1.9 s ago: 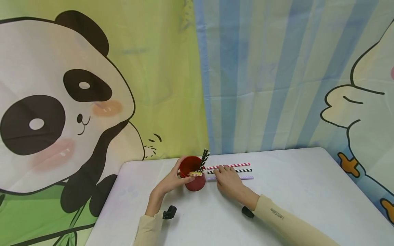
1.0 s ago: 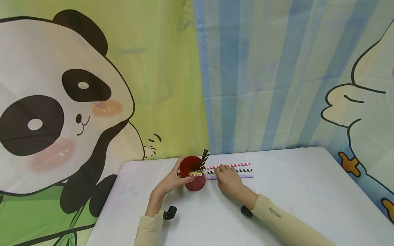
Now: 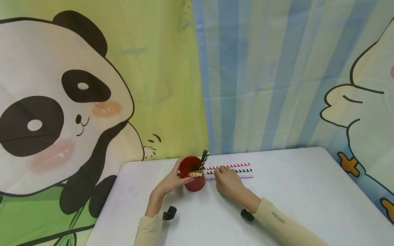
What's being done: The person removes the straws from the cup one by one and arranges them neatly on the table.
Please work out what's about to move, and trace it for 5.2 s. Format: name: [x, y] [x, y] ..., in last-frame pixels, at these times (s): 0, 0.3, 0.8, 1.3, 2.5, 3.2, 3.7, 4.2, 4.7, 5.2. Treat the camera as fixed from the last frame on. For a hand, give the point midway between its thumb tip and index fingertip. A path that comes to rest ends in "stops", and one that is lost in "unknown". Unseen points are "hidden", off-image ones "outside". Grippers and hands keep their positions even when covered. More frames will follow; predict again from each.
yellow straw: [195, 174] [195, 174] [195, 174] [195, 174] [195, 174] [195, 173] [196, 172] [197, 171] [201, 168] [205, 168]
right hand: [216, 179] [215, 179] [210, 180] [204, 177] [198, 175] [197, 176] [197, 175] [199, 173] [203, 170] [207, 169]

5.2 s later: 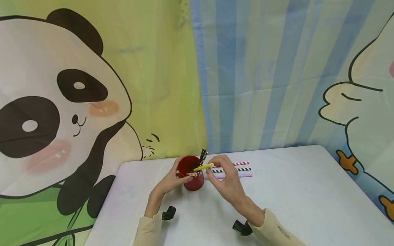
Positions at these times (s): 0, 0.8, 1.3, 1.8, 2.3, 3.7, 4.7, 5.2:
yellow straw: [203, 167] [213, 164] [220, 161] [221, 168] [222, 173] [230, 181] stops
right hand: [206, 168] [217, 166] [219, 165] [216, 170] [215, 175] [214, 180] stops

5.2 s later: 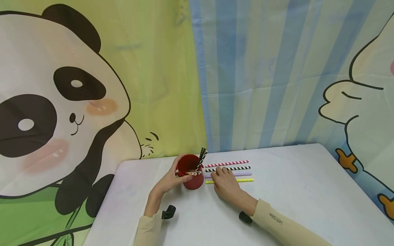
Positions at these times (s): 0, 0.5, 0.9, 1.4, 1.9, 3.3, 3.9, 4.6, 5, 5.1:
right hand: [214, 182] [213, 181] [211, 180] [206, 179] [198, 174] [193, 176] [194, 174] [196, 170] stops

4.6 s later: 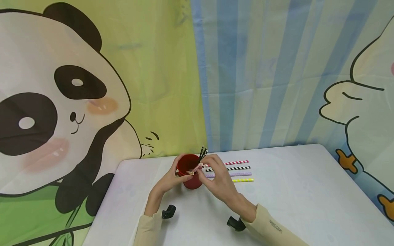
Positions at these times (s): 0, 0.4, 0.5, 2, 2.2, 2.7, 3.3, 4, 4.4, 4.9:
pink and white striped straw: [196, 168] [198, 167] [199, 168] [216, 177] [218, 177] [224, 181] [230, 185] [231, 188] stops
right hand: [197, 169] [199, 169] [200, 170] [210, 179] [212, 180] [214, 183] [216, 184] stops

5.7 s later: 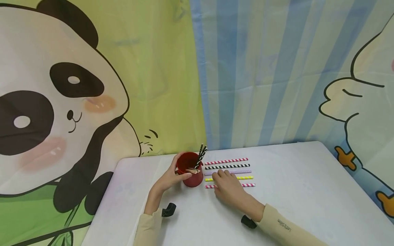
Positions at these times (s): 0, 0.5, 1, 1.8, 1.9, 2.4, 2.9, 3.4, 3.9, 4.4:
right hand: [214, 185] [209, 182] [202, 176] [194, 173] [194, 173] [192, 174] [192, 174] [192, 174] stops

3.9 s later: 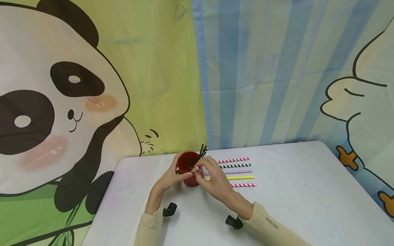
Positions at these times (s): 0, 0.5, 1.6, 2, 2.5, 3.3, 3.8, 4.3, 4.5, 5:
orange and white striped straw: [195, 169] [196, 169] [200, 171] [203, 175] [215, 175] [218, 184] [228, 186] [230, 190] stops
right hand: [193, 172] [195, 172] [200, 174] [205, 177] [214, 178] [211, 186] [214, 188] [214, 192] stops

